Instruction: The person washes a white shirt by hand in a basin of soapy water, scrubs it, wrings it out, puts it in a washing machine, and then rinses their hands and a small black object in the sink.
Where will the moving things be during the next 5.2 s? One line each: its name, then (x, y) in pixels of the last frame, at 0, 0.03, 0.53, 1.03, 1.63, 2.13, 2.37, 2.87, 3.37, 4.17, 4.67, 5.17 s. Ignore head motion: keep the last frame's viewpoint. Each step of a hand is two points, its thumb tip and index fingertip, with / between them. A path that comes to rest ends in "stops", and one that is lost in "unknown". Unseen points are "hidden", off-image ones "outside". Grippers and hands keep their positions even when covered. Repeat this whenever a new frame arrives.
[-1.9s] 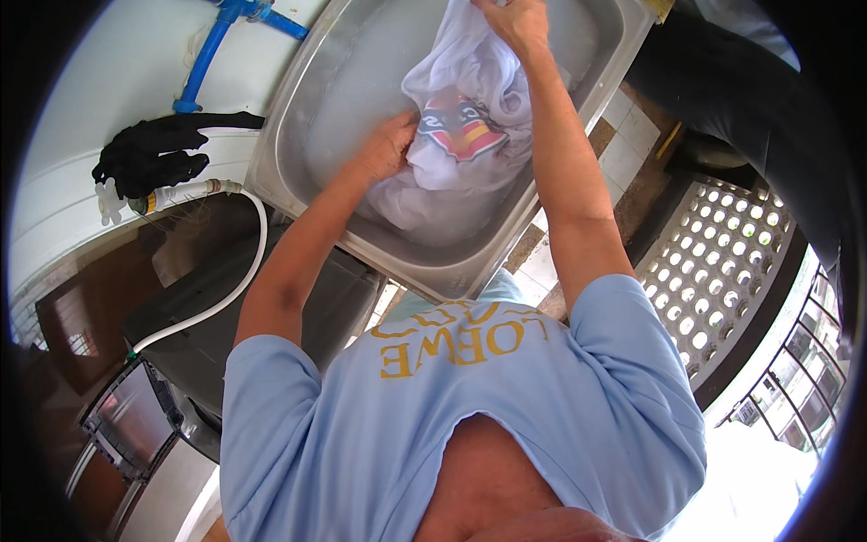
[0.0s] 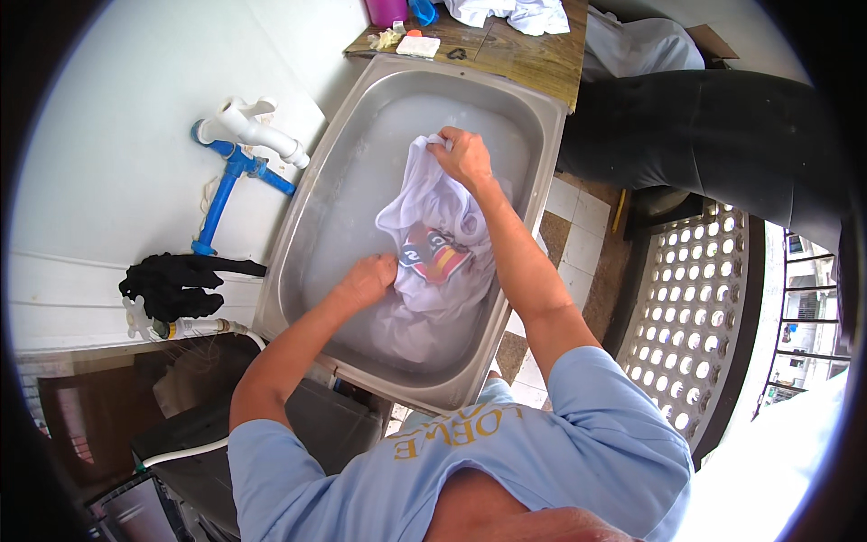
white shirt with colorful logo: (436, 251) (437, 251) (430, 257) (422, 267) (434, 245) (437, 249) (445, 253) (434, 244) (440, 242) (423, 205) (435, 186) (454, 155)
small black drain plug: hidden hidden (382, 151) (480, 64) stops
left hand: (386, 275)/(389, 271) (386, 274)/(388, 269) (373, 158)/(367, 159) (457, 56)/(449, 53) (372, 168)/(369, 164) (387, 171)/(380, 162) (444, 158)/(439, 151) (382, 154)/(373, 154) (418, 187)/(417, 182) (377, 99)/(372, 94) unknown
right hand: (430, 146)/(439, 140) (432, 146)/(440, 140) (423, 170)/(422, 162) (404, 186)/(399, 176) (448, 131)/(458, 115) (445, 128)/(442, 128) (422, 131)/(409, 148) (425, 127)/(421, 130) (439, 139)/(440, 126) (445, 37)/(434, 37) unknown

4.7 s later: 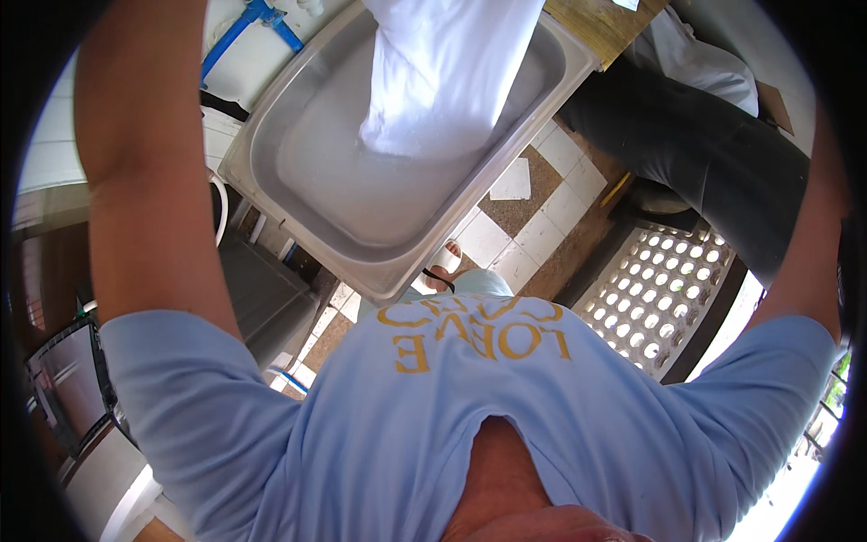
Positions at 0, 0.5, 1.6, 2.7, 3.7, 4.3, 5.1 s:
white shirt with colorful logo: (441, 69) (467, 39) (438, 126) (425, 131) (418, 103) (405, 101) (407, 98)

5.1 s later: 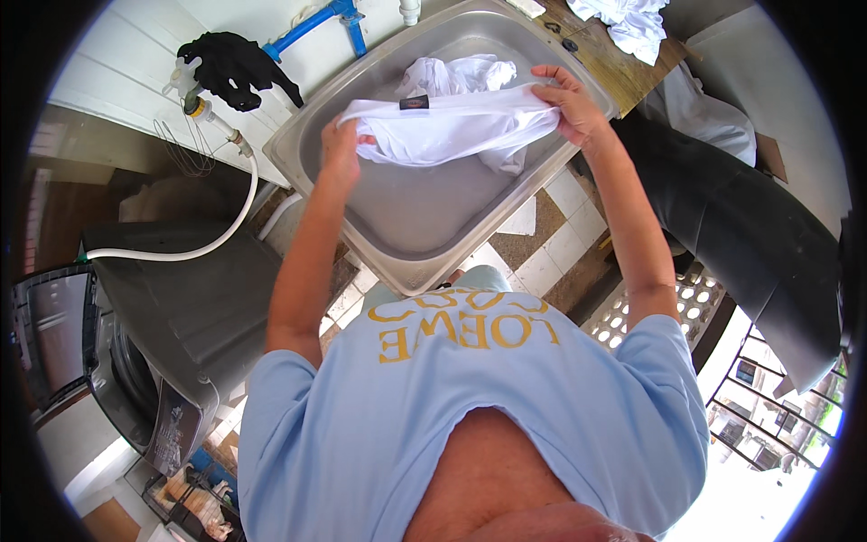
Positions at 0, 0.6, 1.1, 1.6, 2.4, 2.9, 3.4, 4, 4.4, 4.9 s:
white shirt with colorful logo: (454, 119) (457, 109) (467, 94) (479, 78) (460, 133) (461, 132) (460, 143) (487, 95) (511, 58) (505, 57)
left hand: (357, 111)/(360, 107) (372, 82)/(365, 73) unknown
right hand: (535, 85)/(535, 69) (558, 55)/(544, 57) unknown

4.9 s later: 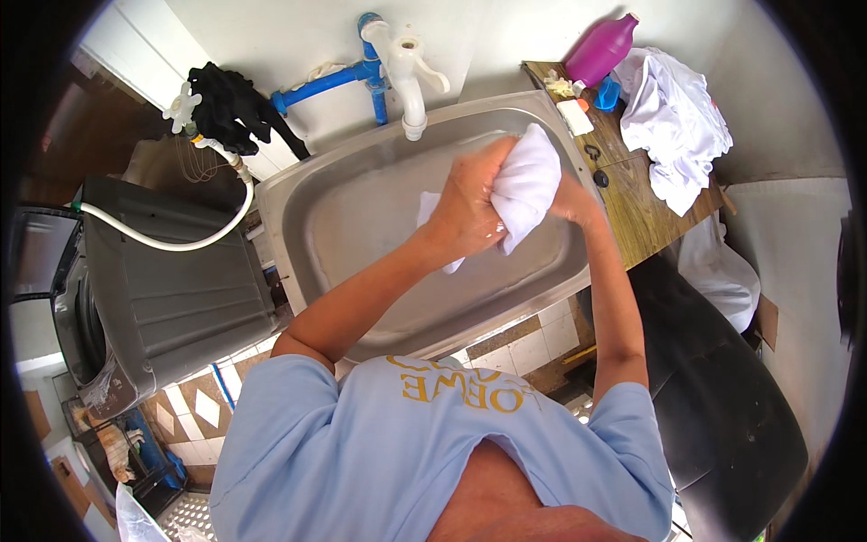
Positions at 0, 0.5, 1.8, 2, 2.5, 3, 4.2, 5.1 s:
white shirt with colorful logo: (519, 190) (429, 211) (425, 203) (451, 182) (472, 204) (417, 213) (450, 202) (430, 213)
left hand: (536, 196)/(527, 158) (443, 165)/(438, 144) (403, 194)/(400, 158) (395, 187)/(416, 200) (418, 188)/(434, 182) (394, 173)/(412, 169) (402, 180)/(425, 180) (423, 178)/(425, 185)
right hand: (524, 180)/(522, 164) (422, 90)/(422, 40) (427, 162)/(470, 126) (476, 160)/(513, 111) (540, 173)/(532, 163) (428, 185)/(420, 183) (463, 221)/(498, 173) (445, 170)/(434, 173)

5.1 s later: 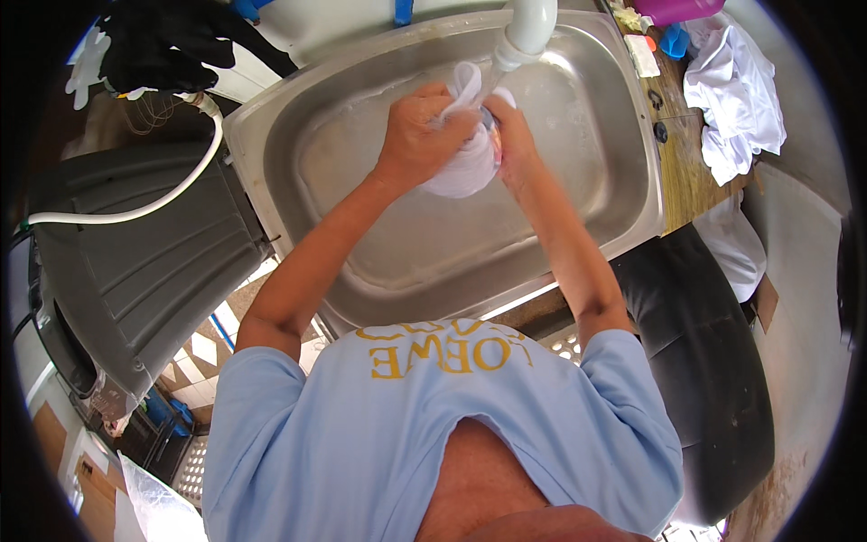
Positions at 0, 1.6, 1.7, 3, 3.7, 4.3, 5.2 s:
white shirt with colorful logo: (465, 146) (451, 138) (457, 137) (505, 142) (479, 202) (476, 222) (200, 414)
left hand: (463, 104)/(463, 112) (420, 97)/(428, 81) (419, 96)/(434, 83) (507, 172)/(506, 165) (532, 264)/(529, 264) (528, 258)/(546, 247) (122, 388)/(114, 382)
right hand: (485, 90)/(466, 91) (540, 114)/(486, 106) (545, 115)/(495, 103) (468, 113)/(456, 108) (438, 186)/(447, 173) (445, 209)/(437, 188) outside

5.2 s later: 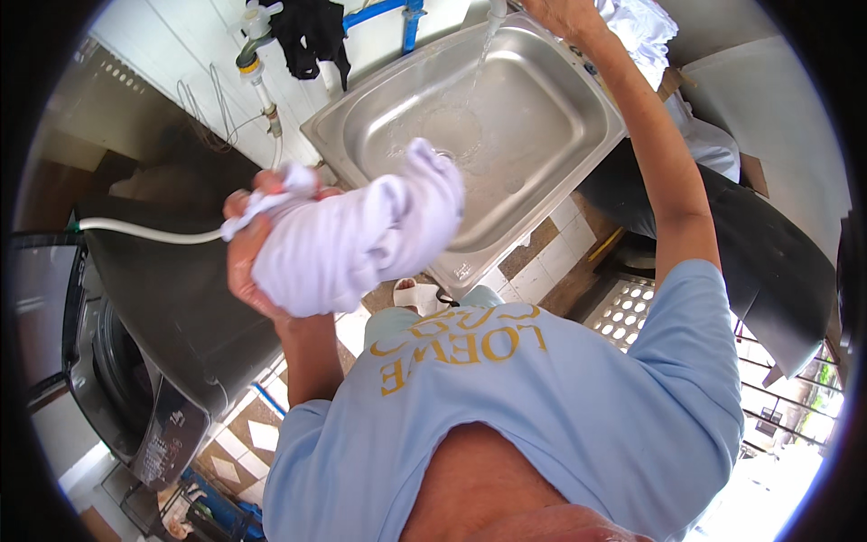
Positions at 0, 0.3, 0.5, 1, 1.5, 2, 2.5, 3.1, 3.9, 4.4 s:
white shirt with colorful logo: (352, 237) (309, 279) (337, 284) (369, 351) (303, 463) (272, 493) (276, 534) outside outside outside
left hand: (250, 229)/(252, 207) (236, 295)/(226, 280) (274, 298)/(261, 278) (301, 381)/(304, 362) (326, 422)/(316, 412) (282, 505)/(278, 497) outside outside outside outside
right hand: outside outside (457, 63)/(473, 12) (383, 294)/(356, 270) (299, 467)/(254, 445) (260, 503)/(229, 498) (260, 515)/(247, 516) (241, 534)/(239, 537) outside outside/(176, 541)

